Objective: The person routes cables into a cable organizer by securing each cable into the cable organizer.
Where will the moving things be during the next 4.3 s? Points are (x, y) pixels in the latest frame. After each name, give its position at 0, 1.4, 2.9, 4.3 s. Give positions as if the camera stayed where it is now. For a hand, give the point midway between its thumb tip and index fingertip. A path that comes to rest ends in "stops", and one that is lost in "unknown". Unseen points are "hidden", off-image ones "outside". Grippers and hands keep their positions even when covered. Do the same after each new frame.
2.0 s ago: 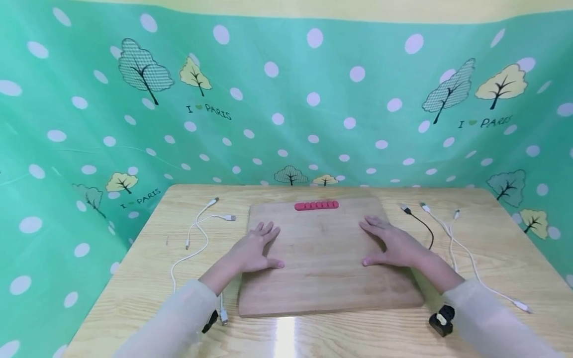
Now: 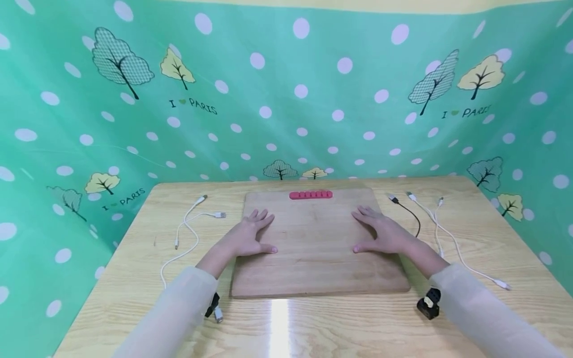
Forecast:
long white USB cable: (165, 266) (165, 266) (165, 266) (186, 258)
left hand: (272, 233) (259, 227) (204, 209) (188, 207)

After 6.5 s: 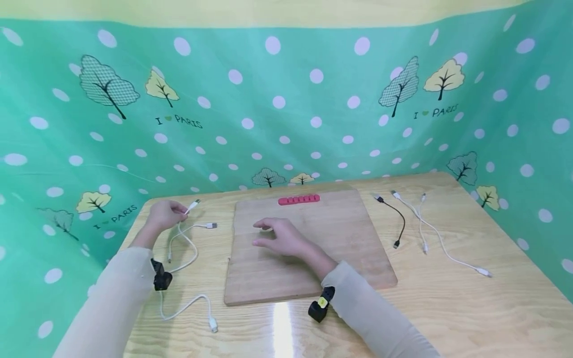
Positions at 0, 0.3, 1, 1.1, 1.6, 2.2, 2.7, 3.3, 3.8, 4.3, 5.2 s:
long white USB cable: (177, 270) (180, 265) (212, 247) (216, 245) (231, 242) (243, 238) (253, 233) (259, 234) (266, 237) (269, 238) (272, 240)
left hand: (181, 216) (190, 207) (224, 194) (229, 193) (246, 194) (263, 190) (273, 185) (279, 186) (282, 190) stops
right hand: (249, 236) (241, 237) (238, 234) (238, 234) (248, 229) (267, 228) (277, 226) (284, 228) (288, 230) stops

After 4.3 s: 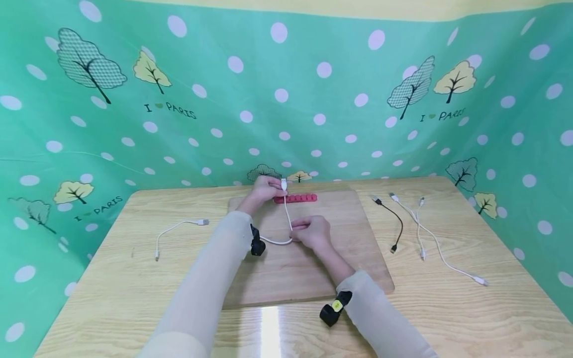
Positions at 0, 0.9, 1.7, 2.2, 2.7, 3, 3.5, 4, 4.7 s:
long white USB cable: (264, 239) (267, 239) (270, 235) (271, 235) (271, 241) (270, 242) (259, 242) (249, 245) (249, 245)
left hand: (282, 190) (280, 191) (279, 189) (280, 189) (280, 190) (279, 192) (274, 192) (260, 195) (229, 202)

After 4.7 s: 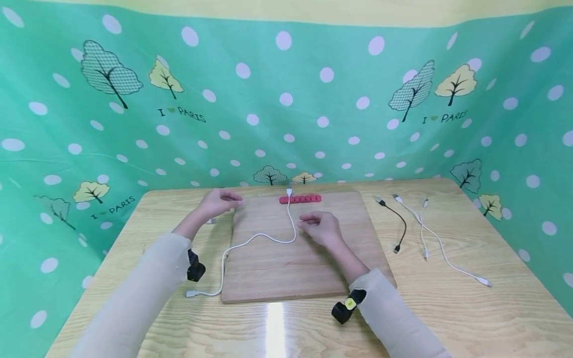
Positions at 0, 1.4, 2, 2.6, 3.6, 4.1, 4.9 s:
short white USB cable: (210, 221) (198, 225) (174, 246) (198, 237) (243, 225) (259, 217) (275, 211)
left hand: (237, 201) (199, 224) (198, 221) (208, 208) (252, 186) (268, 183) (278, 176)
right hand: (296, 223) (284, 226) (275, 232) (260, 237) (250, 237) (251, 235) (268, 232)

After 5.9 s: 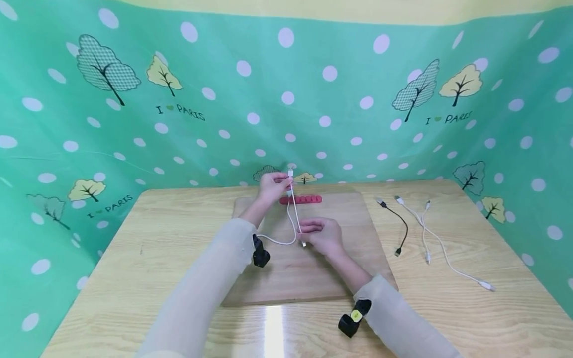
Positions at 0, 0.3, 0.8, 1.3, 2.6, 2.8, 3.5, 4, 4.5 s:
short white USB cable: (296, 209) (296, 210) (298, 209) (299, 213) (302, 215) (301, 216) (297, 216) (293, 218) (294, 221)
left hand: (287, 177) (289, 179) (290, 180) (290, 188) (293, 187) (294, 188) (293, 189) (288, 190) (282, 192)
right hand: (295, 232) (295, 234) (298, 233) (299, 236) (301, 235) (300, 238) (296, 239) (294, 239) (309, 229)

